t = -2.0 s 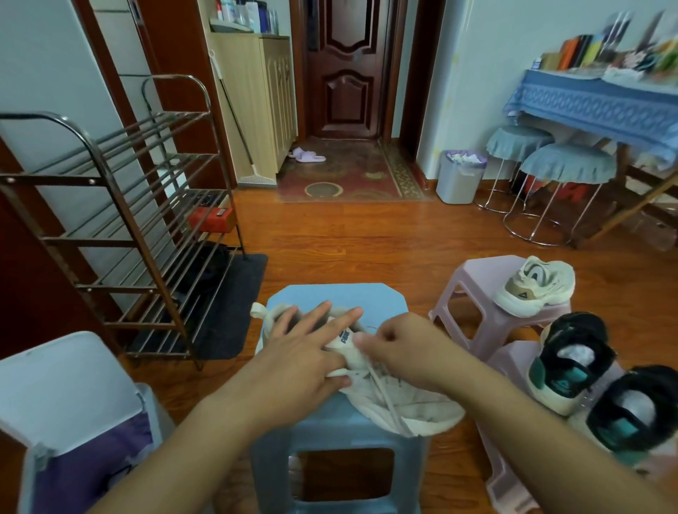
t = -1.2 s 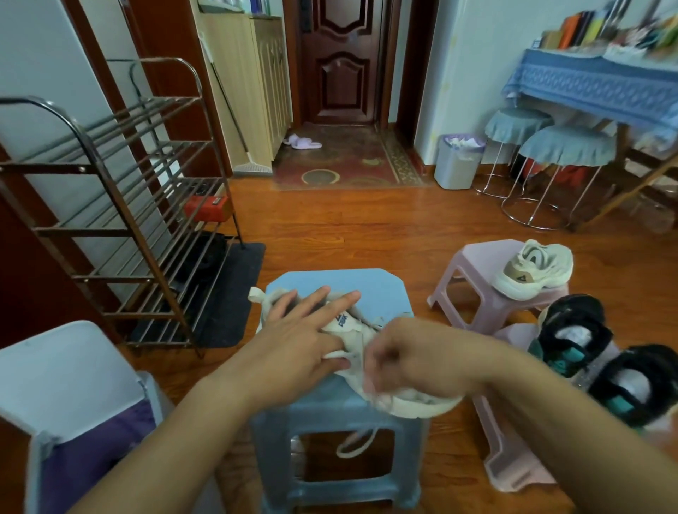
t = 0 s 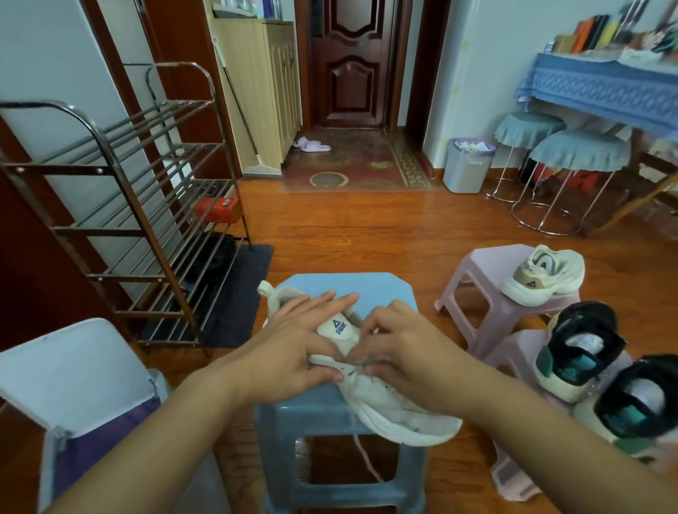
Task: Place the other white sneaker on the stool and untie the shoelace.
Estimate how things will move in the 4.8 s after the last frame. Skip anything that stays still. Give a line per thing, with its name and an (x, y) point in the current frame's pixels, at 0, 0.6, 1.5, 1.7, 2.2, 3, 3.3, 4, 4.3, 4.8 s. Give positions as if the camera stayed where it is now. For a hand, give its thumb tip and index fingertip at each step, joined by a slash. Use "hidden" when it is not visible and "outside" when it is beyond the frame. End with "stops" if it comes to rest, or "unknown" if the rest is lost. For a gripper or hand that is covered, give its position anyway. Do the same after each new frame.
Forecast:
white sneaker: (362, 376) (370, 372) (364, 373) (364, 369) (364, 371) (362, 350) (366, 357) stops
white shoelace: (355, 376) (387, 337) (370, 370) (388, 341) (371, 360) (378, 356) (384, 379) (385, 388) (380, 390) (378, 385)
left hand: (346, 375)/(345, 374) (329, 362)/(344, 360) (322, 359)/(341, 357) (324, 359)/(340, 355) (326, 368)/(339, 363) (356, 366)/(345, 363) (355, 372)/(341, 368) (354, 370)/(347, 365) stops
right hand: (362, 367)/(347, 358) (460, 289)/(455, 290) (366, 341)/(360, 345) (474, 290)/(470, 286) (403, 309)/(396, 313) (392, 404)/(395, 413) (365, 342)/(385, 352) (374, 376)/(383, 383) (371, 334)/(396, 359) (376, 358)/(388, 372)

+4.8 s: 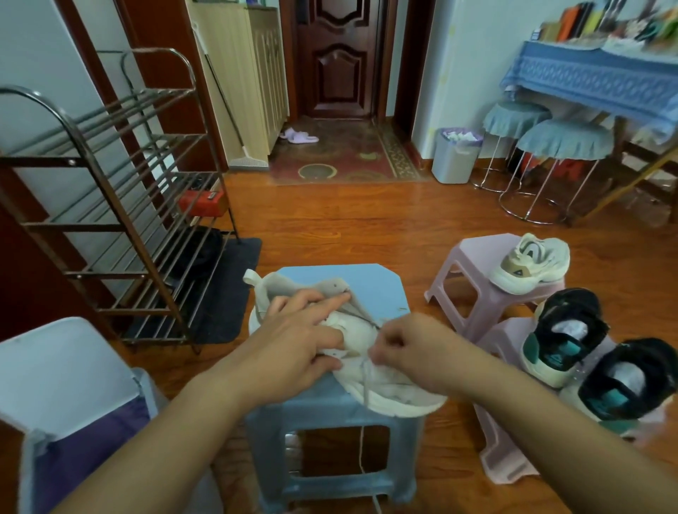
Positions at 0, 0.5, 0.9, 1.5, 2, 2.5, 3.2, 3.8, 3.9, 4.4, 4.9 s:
white sneaker: (352, 350) (351, 349) (367, 362) (358, 332) (362, 340) (347, 334) (346, 337) (346, 336) (347, 336) (351, 356) (349, 351)
white shoelace: (367, 376) (363, 381) (370, 365) (375, 354) (370, 368) (361, 377) (363, 367) (366, 377) (364, 379) (348, 374) (349, 364)
left hand: (345, 364)/(336, 359) (343, 368)/(333, 369) (345, 367)/(334, 370) (351, 344)/(344, 343) (353, 344)/(349, 340) (343, 342)/(335, 339) (341, 343)/(337, 341) (342, 344)/(334, 343) (341, 343)/(334, 340) (327, 365)/(310, 366) (325, 369)/(304, 378)
right hand: (365, 349)/(377, 363) (371, 329)/(383, 337) (366, 333)/(389, 358) (398, 414)/(402, 425) (368, 329)/(392, 332) (368, 374)/(362, 381) (358, 338)/(360, 344) (367, 319)/(379, 326) (361, 350)/(369, 358) (356, 348)/(351, 344) (398, 316)/(406, 322)

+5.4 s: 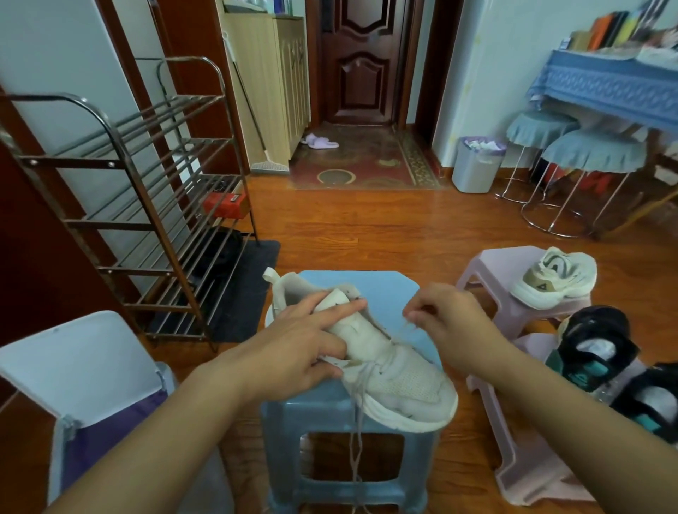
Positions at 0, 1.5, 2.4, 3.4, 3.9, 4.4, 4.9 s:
white sneaker: (369, 358) (368, 358) (362, 354) (366, 352) (365, 349) (363, 350) (363, 345)
white shoelace: (366, 376) (404, 341) (368, 378) (367, 370) (366, 374) (378, 356) (438, 332)
left hand: (346, 373)/(328, 375) (346, 375)/(329, 377) (354, 366)/(335, 378) (354, 363)/(341, 368) (354, 364)/(337, 372) (354, 361)/(340, 367) (354, 354)/(349, 359)
right hand: (408, 311)/(404, 317) (495, 285)/(496, 284) (378, 340)/(405, 355) (409, 352)/(418, 342) (408, 370)/(420, 321) (391, 305)/(396, 338) (520, 281)/(524, 297)

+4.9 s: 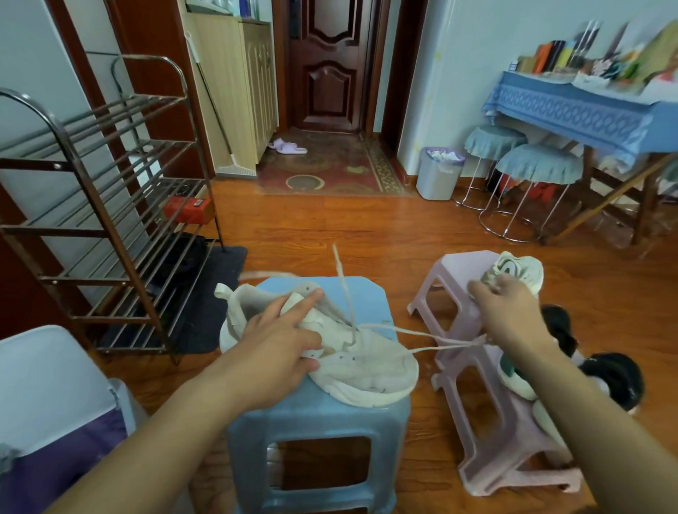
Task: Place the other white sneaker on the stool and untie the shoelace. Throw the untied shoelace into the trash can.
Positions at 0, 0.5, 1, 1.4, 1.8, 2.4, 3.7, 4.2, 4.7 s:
white sneaker: (331, 350) (328, 348) (329, 348) (326, 348) (327, 350) (330, 351) (267, 353) (279, 353) (333, 288)
white shoelace: (403, 334) (338, 323) (405, 311) (370, 321) (385, 331) (468, 308) (104, 492) (104, 492) hidden
left hand: (321, 359)/(316, 365) (322, 362)/(317, 366) (319, 364)/(309, 372) (321, 364)/(315, 370) (322, 365)/(319, 369) (320, 365)/(312, 372) (18, 490)/(58, 444) (222, 327)/(262, 311) (274, 306)/(261, 290)
right hand: (474, 284)/(478, 299) (361, 358)/(379, 348) (446, 287)/(440, 299) (359, 340)/(371, 327) (399, 340)/(395, 346) (454, 318)/(468, 330) (179, 397)/(152, 414) (348, 376)/(337, 351) (423, 309)/(421, 272)

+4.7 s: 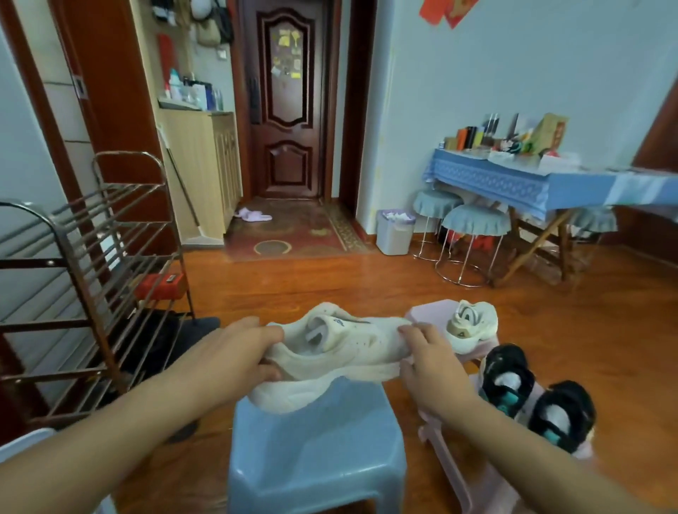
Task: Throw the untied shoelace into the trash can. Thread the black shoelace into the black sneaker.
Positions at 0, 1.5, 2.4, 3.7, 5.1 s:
white sneaker: (334, 352) (443, 308) stops
black sneaker: (559, 419) (559, 419) (352, 374) (326, 390) (326, 390)
left hand: (285, 375)/(273, 361) (467, 351)/(466, 342) (309, 417)/(306, 335) (652, 453)/outside (676, 342)/(665, 327)
right hand: (407, 362)/(400, 329) (519, 348)/(515, 345) (428, 374)/(411, 369) outside/(655, 474) outside

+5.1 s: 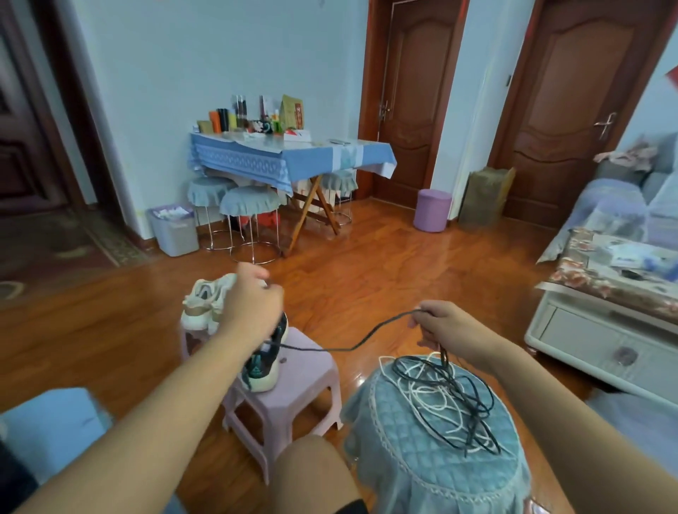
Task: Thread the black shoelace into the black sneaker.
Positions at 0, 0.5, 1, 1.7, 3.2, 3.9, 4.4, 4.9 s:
black sneaker: (13, 482) (13, 482) (13, 482) (13, 482) outside stops
black shoelace: (366, 339) (234, 328) outside outside outside outside outside (1, 431)
left hand: (274, 282)/(269, 274) (166, 235)/(165, 248) unknown
right hand: (415, 314)/(414, 331) (270, 277)/(271, 300) outside outside (15, 467)/(21, 476) (18, 466)/(20, 476) outside (140, 338)/(139, 341)

